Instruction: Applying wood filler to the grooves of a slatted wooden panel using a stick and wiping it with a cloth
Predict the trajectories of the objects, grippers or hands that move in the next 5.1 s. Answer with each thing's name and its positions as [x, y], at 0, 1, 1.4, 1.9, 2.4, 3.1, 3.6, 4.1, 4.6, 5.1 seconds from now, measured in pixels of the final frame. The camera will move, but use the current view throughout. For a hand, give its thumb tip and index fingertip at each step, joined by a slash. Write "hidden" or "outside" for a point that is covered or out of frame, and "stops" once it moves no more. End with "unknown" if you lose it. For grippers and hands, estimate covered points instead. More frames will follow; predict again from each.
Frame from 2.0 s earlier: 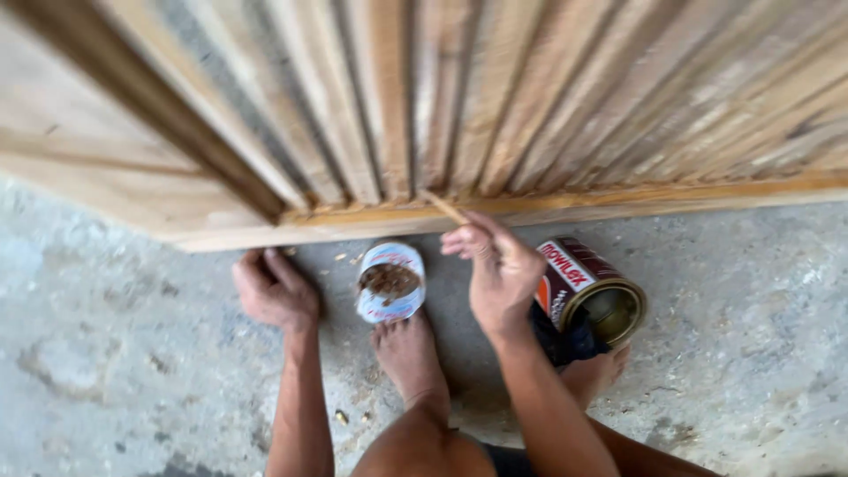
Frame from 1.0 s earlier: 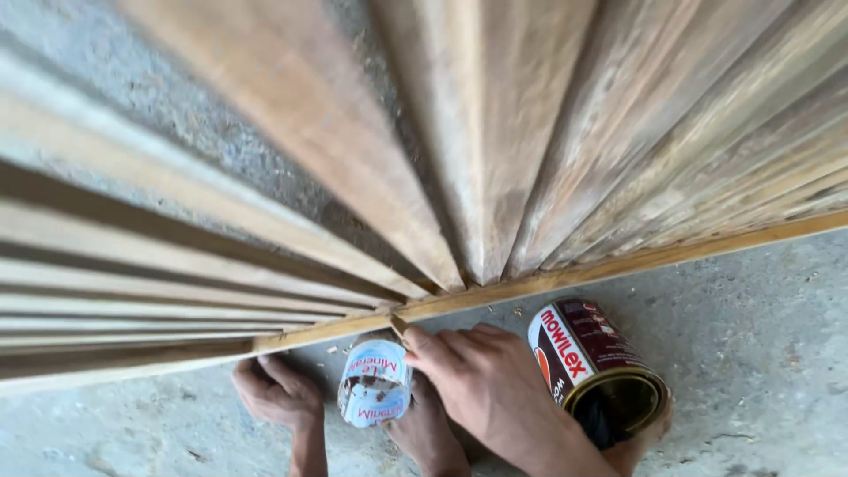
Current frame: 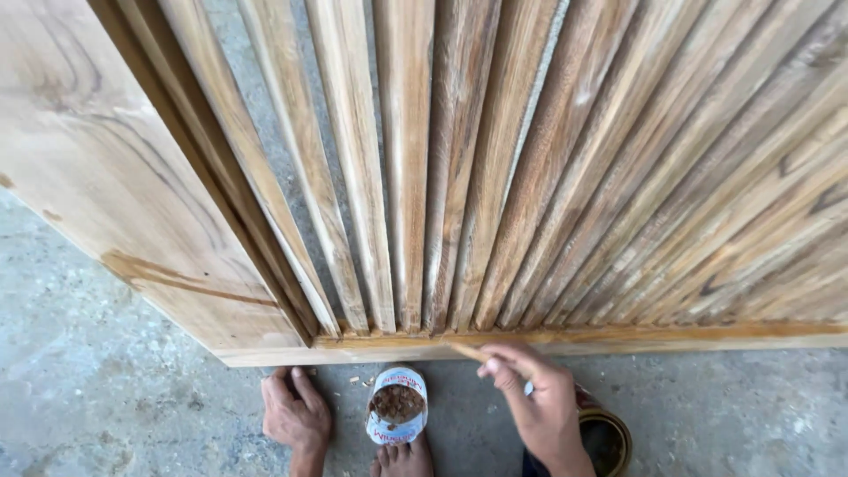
thin wooden stick: [469, 351] [467, 350] [461, 341] [451, 344] [455, 350] [442, 340] [444, 342] [436, 366] [389, 381] [434, 406]
right hand: [491, 370]/[485, 348] [482, 370]/[479, 351] [486, 359]/[470, 336] [465, 380]/[459, 346] [467, 380]/[459, 352] [447, 362]/[442, 334] [449, 364]/[443, 341] [455, 387]/[444, 365] [414, 403]/[393, 381] [456, 418]/[435, 398]

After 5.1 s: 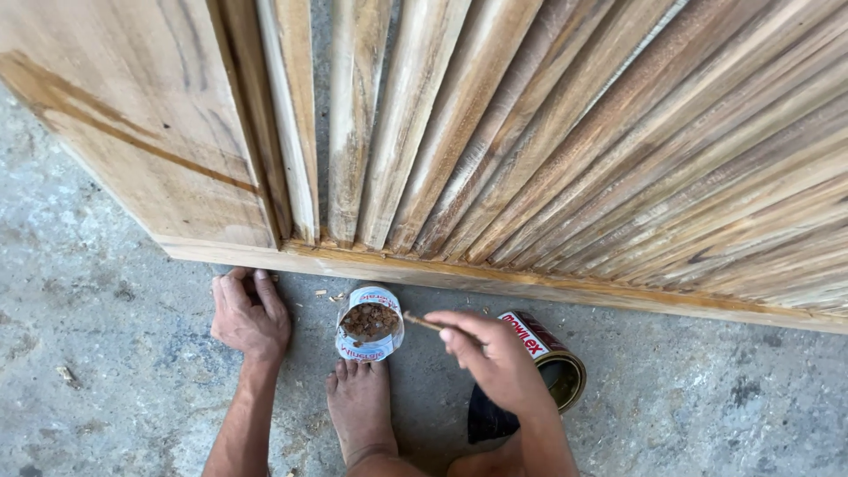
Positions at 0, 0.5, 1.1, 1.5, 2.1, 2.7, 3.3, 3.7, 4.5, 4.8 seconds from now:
thin wooden stick: [424, 323] [397, 263] [372, 323] [404, 308] [417, 306] [478, 265] [467, 256] [471, 261] [464, 263] [465, 265]
left hand: [256, 268]/[250, 272] [262, 269]/[252, 270] [258, 269]/[252, 268] [285, 280]/[286, 282] [261, 296]/[238, 269] [264, 297]/[214, 276] [266, 294]/[219, 273] [268, 296]/[219, 274] [268, 293]/[221, 273] [264, 297]/[216, 278]
right hand: [446, 338]/[426, 316] [408, 283]/[402, 265] [388, 341]/[379, 315] [421, 324]/[410, 303] [431, 326]/[424, 304] [500, 289]/[492, 267] [488, 280]/[478, 257] [483, 292]/[489, 266] [472, 281]/[477, 259] [474, 285]/[481, 263]

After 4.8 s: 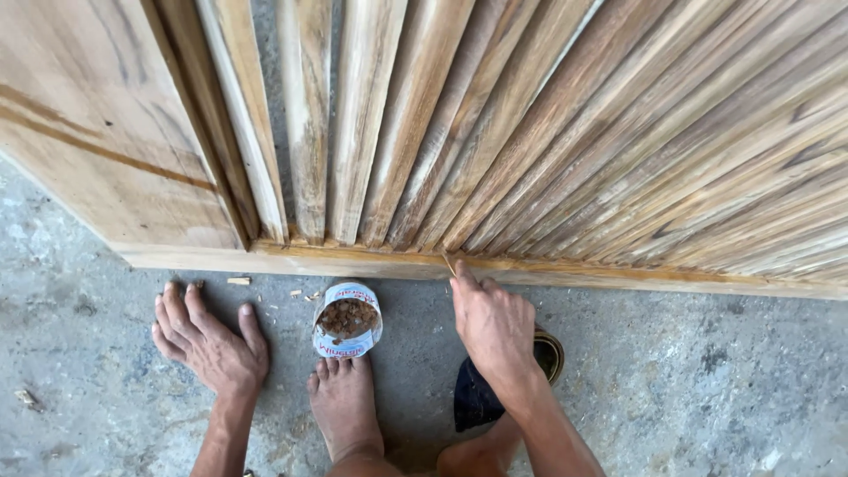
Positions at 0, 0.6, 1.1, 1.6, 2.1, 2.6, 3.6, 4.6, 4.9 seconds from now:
thin wooden stick: [449, 264] [471, 273] [472, 272] [464, 269] [462, 270] [480, 263] [466, 264] [460, 257] [466, 265]
right hand: [458, 283]/[465, 261] [487, 296]/[486, 270] [498, 296]/[480, 273] [475, 291]/[459, 269] [484, 290]/[465, 271] [491, 278]/[492, 260] [483, 290]/[471, 258] [480, 280]/[465, 251] [495, 294]/[477, 267]

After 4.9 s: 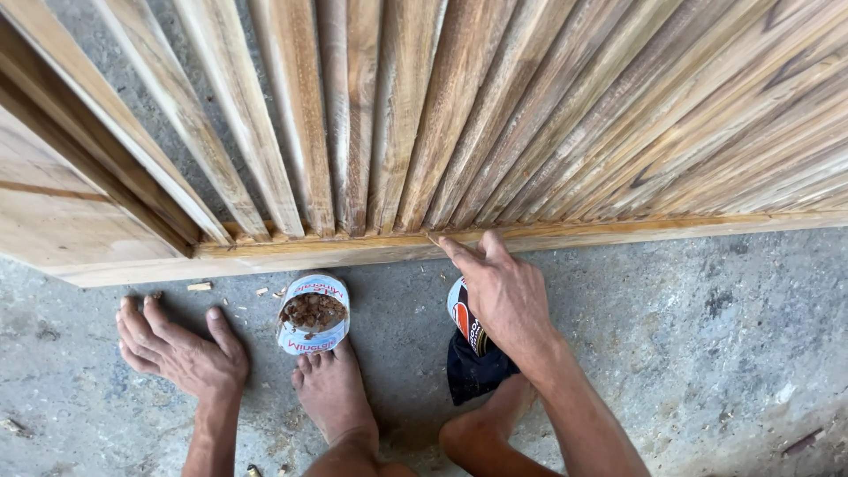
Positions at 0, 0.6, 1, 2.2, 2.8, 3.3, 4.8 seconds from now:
thin wooden stick: [435, 241] [463, 240] [450, 232] [436, 247] [439, 256] [501, 236] [484, 239]
right hand: [470, 267]/[447, 241] [485, 264]/[474, 241] [472, 252]/[458, 226] [461, 269]/[448, 246] [465, 278]/[445, 251] [544, 256]/[508, 239] [518, 271]/[489, 242]

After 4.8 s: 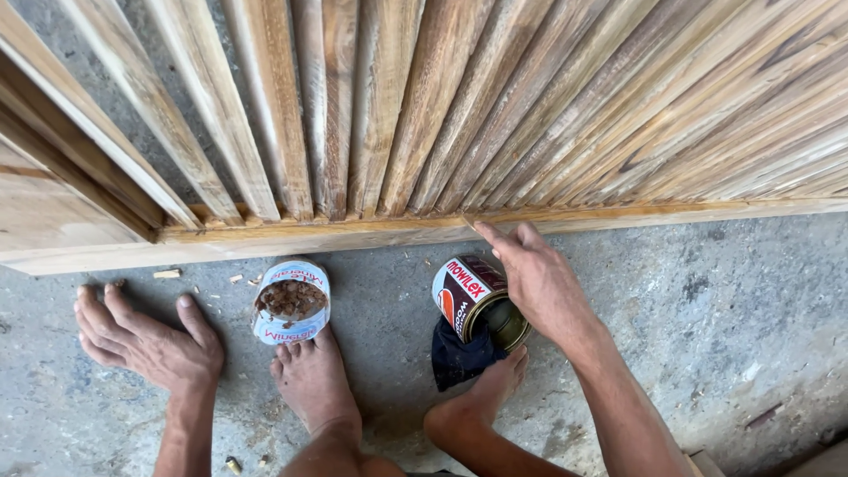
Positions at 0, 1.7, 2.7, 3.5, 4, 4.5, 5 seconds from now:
thin wooden stick: [472, 225] [505, 218] [480, 214] [465, 215] [482, 226] [468, 210] [471, 213]
left hand: [181, 297]/[110, 283] [176, 312]/[83, 309] [182, 300]/[100, 290] [181, 307]/[97, 298] [182, 304]/[94, 298] stops
right hand: [506, 258]/[477, 228] [538, 241]/[511, 215] [517, 251]/[491, 214] [508, 248]/[478, 212] [513, 259]/[492, 226] [502, 245]/[479, 203] [510, 245]/[480, 210]

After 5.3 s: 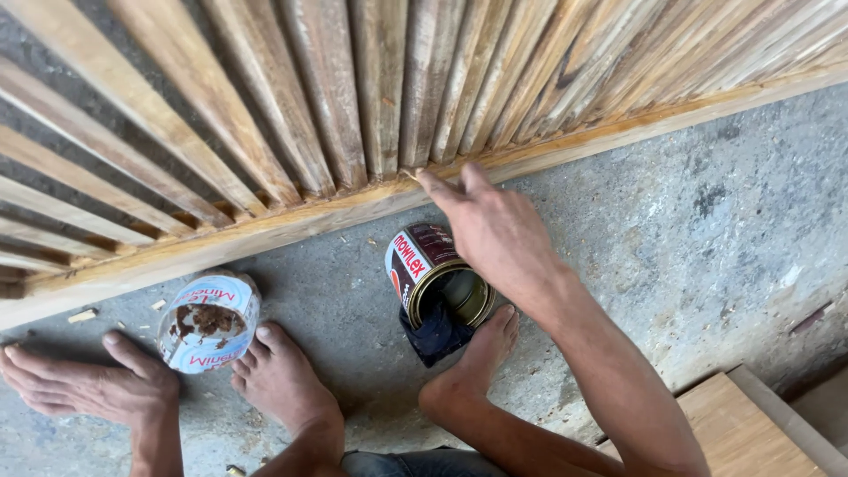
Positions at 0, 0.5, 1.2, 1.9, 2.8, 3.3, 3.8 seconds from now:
thin wooden stick: [412, 175] [408, 177] [520, 209] [423, 168] [429, 159] stops
left hand: [111, 336]/[16, 346] [112, 337]/[19, 346] [109, 335]/[14, 341] [234, 367]/[199, 345] unknown
right hand: [459, 206]/[419, 170] [468, 212]/[422, 169] [578, 229]/[527, 206] [469, 195]/[432, 169] [458, 190]/[435, 161] [468, 179]/[436, 146] [469, 184]/[439, 153]

